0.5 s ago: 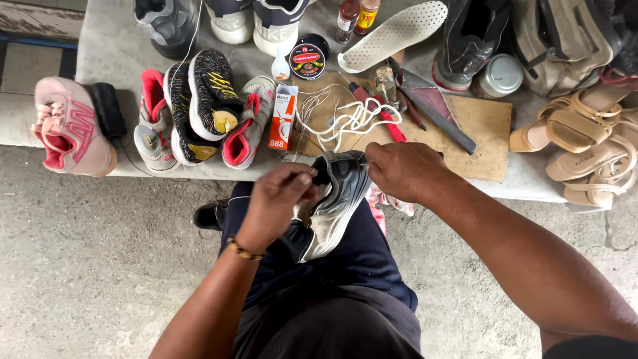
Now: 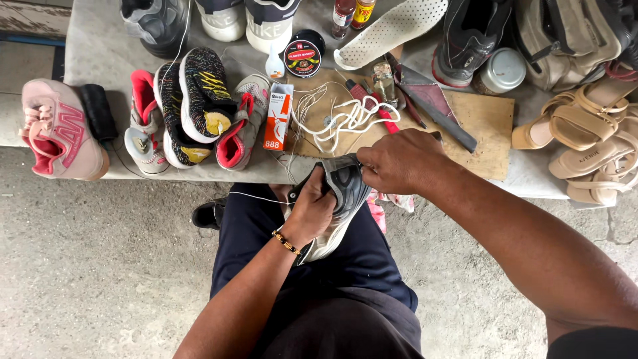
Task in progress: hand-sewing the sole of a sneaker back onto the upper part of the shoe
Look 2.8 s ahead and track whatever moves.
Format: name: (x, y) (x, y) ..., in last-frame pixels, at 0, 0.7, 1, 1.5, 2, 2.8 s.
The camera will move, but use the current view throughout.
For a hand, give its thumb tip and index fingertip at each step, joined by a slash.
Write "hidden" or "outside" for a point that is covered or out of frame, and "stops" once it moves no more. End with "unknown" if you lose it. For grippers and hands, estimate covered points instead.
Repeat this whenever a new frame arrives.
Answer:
stitching awl: (394, 152) (398, 162) (396, 160) (394, 155) (403, 158) (383, 170)
white sewing thread: (267, 199) (307, 181) (291, 169) (269, 192) (269, 193) (293, 160)
left hand: (337, 187)/(349, 173) (287, 198)/(287, 191) (291, 205)/(302, 200) (339, 192)/(353, 174) (335, 185)/(336, 168) (290, 188)/(296, 171)
right hand: (366, 167)/(373, 169) (371, 175)/(378, 168) (371, 169)/(376, 168) (366, 166)/(373, 169) (360, 182)/(392, 166) (353, 175)/(379, 174)

